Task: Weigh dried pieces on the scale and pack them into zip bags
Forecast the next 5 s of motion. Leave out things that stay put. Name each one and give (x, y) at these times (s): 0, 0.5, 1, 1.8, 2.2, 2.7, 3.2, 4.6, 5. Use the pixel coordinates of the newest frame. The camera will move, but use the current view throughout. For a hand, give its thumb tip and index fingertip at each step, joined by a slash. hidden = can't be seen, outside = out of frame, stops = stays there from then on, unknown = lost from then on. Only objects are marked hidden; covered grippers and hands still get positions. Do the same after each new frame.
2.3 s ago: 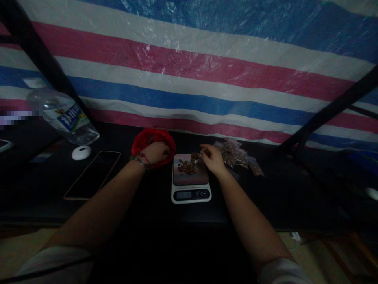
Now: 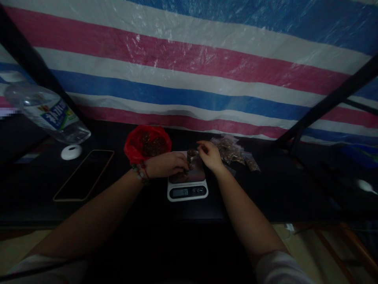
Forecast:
small clear zip bag: (231, 170) (231, 170) (231, 170) (216, 170) (171, 149) (167, 154) (173, 159) (171, 155) (169, 144)
left hand: (184, 170)/(190, 173) (189, 181)/(193, 174) (188, 164)/(183, 165) (177, 150)/(170, 155) (183, 175)/(167, 127) (179, 160)/(173, 133) (182, 171)/(184, 141) (179, 166)/(183, 142) (178, 153)/(175, 133)
right hand: (199, 149)/(196, 143) (200, 148)/(196, 143) (204, 146)/(203, 148) (220, 177)/(221, 177) (181, 158)/(176, 155) (186, 166)/(179, 154) (184, 157)/(177, 156) (179, 156)/(174, 150) (194, 140)/(191, 132)

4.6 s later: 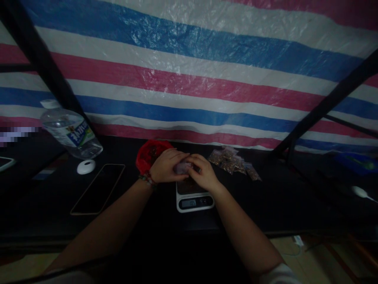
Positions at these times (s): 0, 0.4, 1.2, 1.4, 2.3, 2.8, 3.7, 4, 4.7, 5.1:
small clear zip bag: (182, 167) (179, 156) (184, 163) (185, 164) (188, 165) (171, 153) (174, 155) stops
left hand: (188, 177)/(191, 155) (185, 165)/(183, 147) (188, 169)/(185, 155) (190, 172)/(187, 156) (191, 171)/(188, 158) (177, 155)/(172, 143) (181, 158)/(177, 145) stops
right hand: (188, 168)/(183, 162) (201, 152)/(197, 146) (197, 165)/(198, 153) (196, 165)/(198, 156) (196, 170)/(192, 153) (209, 164)/(208, 156) (202, 162)/(198, 157) (179, 184)/(178, 173) (189, 184)/(185, 167) (187, 184)/(186, 166)

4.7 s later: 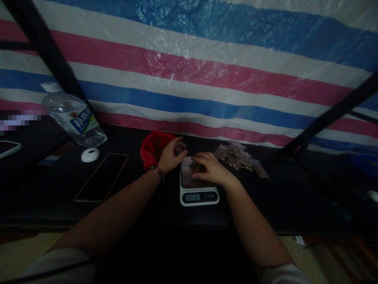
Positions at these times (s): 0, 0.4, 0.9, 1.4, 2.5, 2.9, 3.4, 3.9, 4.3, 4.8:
small clear zip bag: (180, 148) (180, 148) (183, 155) (187, 161) (183, 156) (183, 154) (183, 153) (183, 153) (183, 153) (185, 160)
left hand: (186, 151)/(184, 138) (186, 152)/(184, 138) (188, 163)/(191, 148) (191, 170)/(194, 153) (190, 162)/(192, 152) (191, 160)/(191, 147) (190, 158)/(191, 147) (190, 158)/(191, 147) (189, 158)/(190, 147) (191, 166)/(195, 156)
right hand: (193, 177)/(189, 160) (191, 177)/(190, 159) (197, 172)/(194, 167) (200, 166)/(196, 166) (184, 152)/(178, 152) (199, 157)/(195, 158) (194, 171)/(187, 173) (196, 170)/(192, 171) (204, 172)/(202, 162) (205, 169)/(201, 166)

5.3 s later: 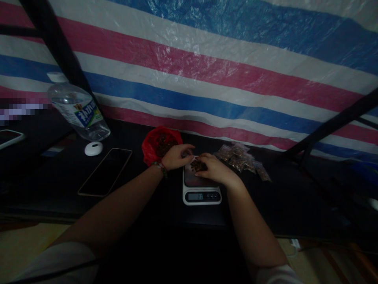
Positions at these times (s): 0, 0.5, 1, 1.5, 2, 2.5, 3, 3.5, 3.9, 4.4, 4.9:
bunch of small brown dried pieces: (198, 166) (196, 165) (195, 165) (197, 165) (197, 164) (199, 156) (191, 161) (194, 166) (196, 168) (195, 167) (194, 165)
left hand: (193, 157)/(196, 149) (193, 164)/(197, 150) (190, 167)/(197, 153) (193, 168)/(200, 154) (194, 165)/(199, 149) (195, 166)/(199, 152) (193, 162)/(198, 148) (194, 159)/(195, 143) (195, 160)/(196, 144) (195, 160)/(197, 144) (193, 156)/(194, 142)
right hand: (197, 175)/(194, 162) (197, 168)/(194, 165) (199, 166)/(196, 165) (200, 166)/(196, 164) (199, 166)/(198, 164) (199, 158)/(195, 156) (189, 153)/(183, 154) (208, 160)/(204, 158) (206, 160)/(202, 165) (203, 169)/(200, 166) (193, 167)/(190, 165)

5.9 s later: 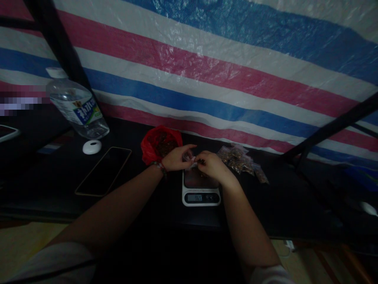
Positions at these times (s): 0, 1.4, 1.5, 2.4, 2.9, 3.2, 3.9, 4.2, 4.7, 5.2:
bunch of small brown dried pieces: (198, 164) (202, 168) (202, 168) (199, 160) (201, 157) (202, 175) (202, 174) (203, 173) (203, 172) (205, 167)
right hand: (199, 164)/(194, 163) (202, 164)/(197, 163) (203, 163)/(198, 163) (198, 156)/(196, 156) (199, 155)/(197, 154) (202, 154)/(199, 153) (205, 174)/(203, 176) (205, 177)/(202, 173) (204, 175)/(201, 175) (206, 171)/(203, 172)

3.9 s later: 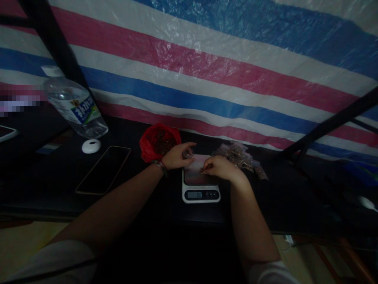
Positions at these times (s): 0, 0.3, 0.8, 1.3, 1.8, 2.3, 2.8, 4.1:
small clear zip bag: (188, 153) (187, 153) (188, 153) (188, 154) (188, 154) (189, 158) (187, 153) (200, 153)
bunch of small brown dried pieces: (202, 171) (202, 170) (203, 169) (204, 164) (205, 164) (192, 158) (188, 156) (200, 157)
left hand: (194, 160)/(197, 146) (194, 160)/(197, 146) (194, 160)/(197, 147) (195, 160)/(197, 146) (194, 160)/(197, 147) (195, 163)/(200, 151) (194, 160)/(197, 146) (200, 160)/(201, 154)
right hand: (205, 172)/(203, 173) (205, 174)/(201, 171) (203, 172)/(201, 173) (205, 168)/(202, 169) (205, 168)/(202, 169) (193, 155)/(190, 156) (203, 184)/(200, 182) (209, 149)/(208, 143)

